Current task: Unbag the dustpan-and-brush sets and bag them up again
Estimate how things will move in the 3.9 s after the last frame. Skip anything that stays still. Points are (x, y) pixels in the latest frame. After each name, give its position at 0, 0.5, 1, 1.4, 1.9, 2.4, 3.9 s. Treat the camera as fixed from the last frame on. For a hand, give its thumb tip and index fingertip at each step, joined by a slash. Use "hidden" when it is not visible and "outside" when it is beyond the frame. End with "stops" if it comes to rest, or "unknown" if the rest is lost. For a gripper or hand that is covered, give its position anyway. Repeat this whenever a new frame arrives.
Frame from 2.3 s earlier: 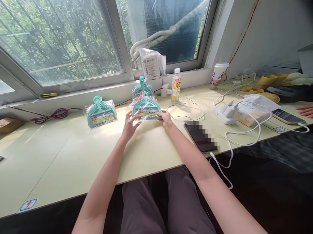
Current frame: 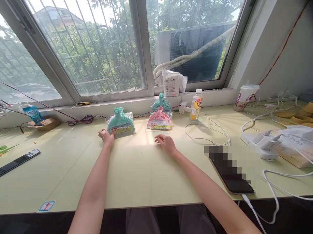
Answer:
bagged teal dustpan-and-brush set: (120, 125) (119, 125) (120, 127) (119, 130) (120, 132) (119, 135) (118, 145)
left hand: (115, 132)/(109, 130) (113, 131)/(104, 128) (116, 131)/(115, 123) (120, 131)/(121, 127) (121, 130)/(122, 127) (123, 134)/(123, 129) (112, 154)/(106, 141)

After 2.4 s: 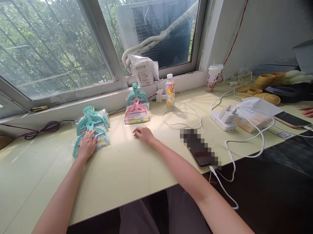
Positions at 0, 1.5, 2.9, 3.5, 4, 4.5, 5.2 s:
bagged teal dustpan-and-brush set: (92, 139) (91, 151) (90, 122) (100, 112) (100, 115) (100, 115) (98, 118)
stack of bagged teal and green dustpan sets: (93, 120) (93, 120) (87, 113) (99, 106) (99, 109) stops
left hand: (97, 137)/(96, 131) (83, 163)/(73, 150) (88, 131)/(79, 125) (97, 118)/(92, 115) (88, 118)/(89, 120) (87, 120)/(87, 120) (88, 136)/(91, 136)
right hand: (137, 133)/(133, 134) (139, 133)/(136, 132) (104, 125)/(103, 114) (109, 116)/(116, 108) (110, 113)/(112, 111) (109, 114)/(113, 111) (145, 117)/(148, 114)

